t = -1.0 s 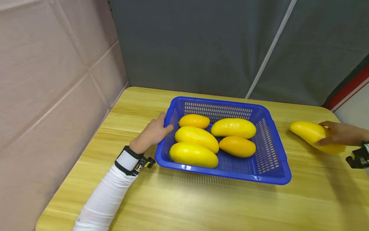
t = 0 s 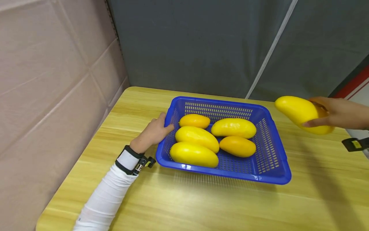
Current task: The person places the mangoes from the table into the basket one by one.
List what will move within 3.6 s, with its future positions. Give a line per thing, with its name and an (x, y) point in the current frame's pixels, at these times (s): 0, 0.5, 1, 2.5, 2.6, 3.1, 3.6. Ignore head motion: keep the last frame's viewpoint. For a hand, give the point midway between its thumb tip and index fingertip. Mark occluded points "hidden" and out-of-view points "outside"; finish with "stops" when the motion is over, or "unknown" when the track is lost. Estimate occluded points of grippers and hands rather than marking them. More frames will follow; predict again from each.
large yellow mango: (303, 114) (285, 117) (267, 127) (243, 157) stops
right hand: (308, 113) (288, 117) (270, 128) (245, 156) stops

